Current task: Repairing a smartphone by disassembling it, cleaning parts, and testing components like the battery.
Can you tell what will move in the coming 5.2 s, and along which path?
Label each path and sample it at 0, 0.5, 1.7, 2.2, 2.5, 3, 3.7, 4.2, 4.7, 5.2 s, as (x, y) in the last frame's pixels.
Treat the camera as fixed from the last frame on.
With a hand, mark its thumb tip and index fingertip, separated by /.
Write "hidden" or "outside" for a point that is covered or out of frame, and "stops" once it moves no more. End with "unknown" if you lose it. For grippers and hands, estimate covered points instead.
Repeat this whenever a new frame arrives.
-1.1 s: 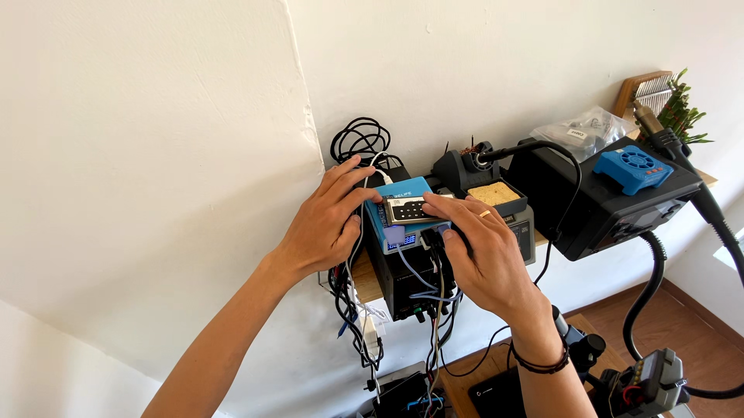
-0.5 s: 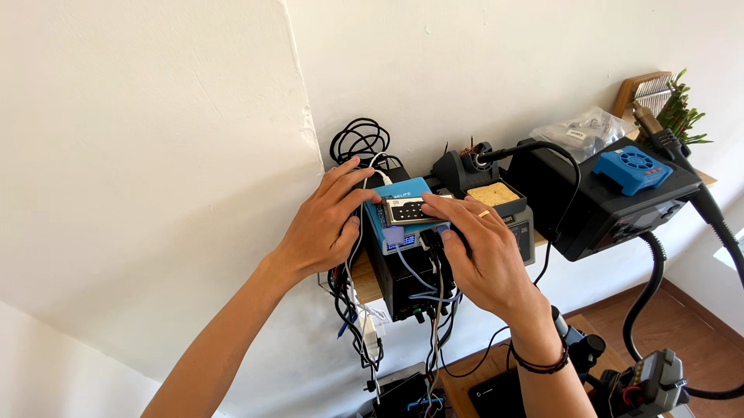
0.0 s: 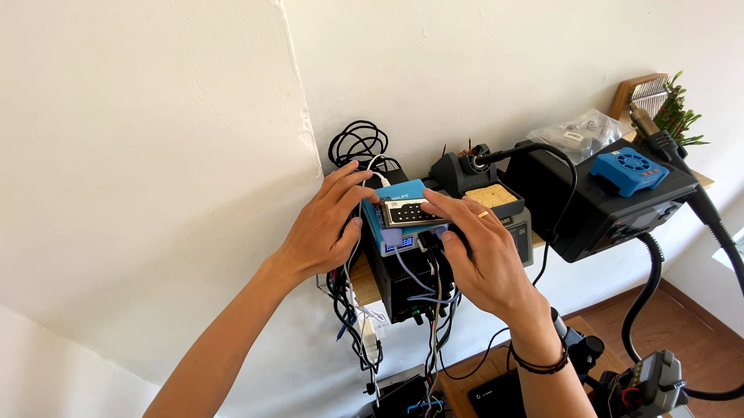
left hand: (355, 221)/(375, 204) (382, 262)/(404, 207) (373, 248)/(389, 209) (347, 274)/(375, 202) (349, 279)/(376, 206) (350, 284)/(377, 209) (353, 281)/(380, 206) (343, 276)/(369, 204) (345, 269)/(371, 201) (346, 267)/(371, 200)
right hand: (454, 237)/(425, 196) (456, 245)/(430, 198) (470, 244)/(455, 209) (470, 243)/(455, 210) (471, 244)/(456, 211) (481, 244)/(466, 208) (478, 238)/(431, 207) (466, 231)/(421, 216) (449, 226)/(422, 215) (450, 227)/(421, 213)

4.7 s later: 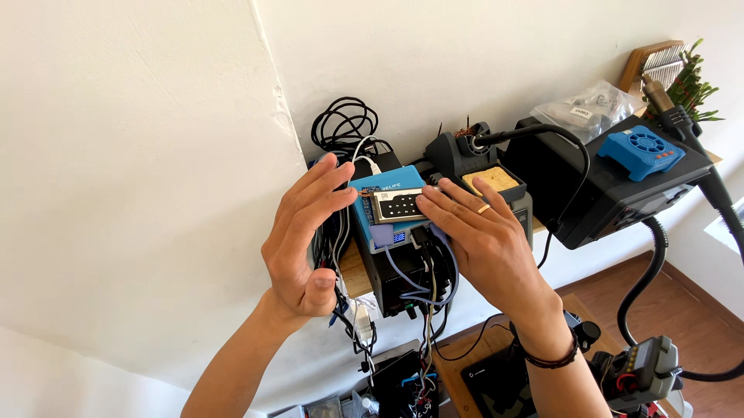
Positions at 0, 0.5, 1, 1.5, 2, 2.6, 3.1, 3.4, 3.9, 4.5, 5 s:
left hand: (325, 281)/(356, 196) (326, 278)/(356, 194) (325, 263)/(356, 194) (320, 195)/(350, 171) (333, 201)/(367, 192) (330, 205)/(366, 193) (331, 206)/(367, 192) (331, 207)/(368, 193) (331, 207)/(367, 191) (338, 207)/(366, 185) (343, 257)/(349, 256)
right hand: (445, 218)/(415, 206) (446, 219)/(414, 204) (445, 218)/(415, 206) (450, 216)/(420, 198) (449, 223)/(419, 202) (450, 225)/(420, 203) (451, 224)/(421, 203) (451, 225)/(421, 203) (452, 225)/(422, 203) (452, 224)/(421, 204) (474, 230)/(457, 218)

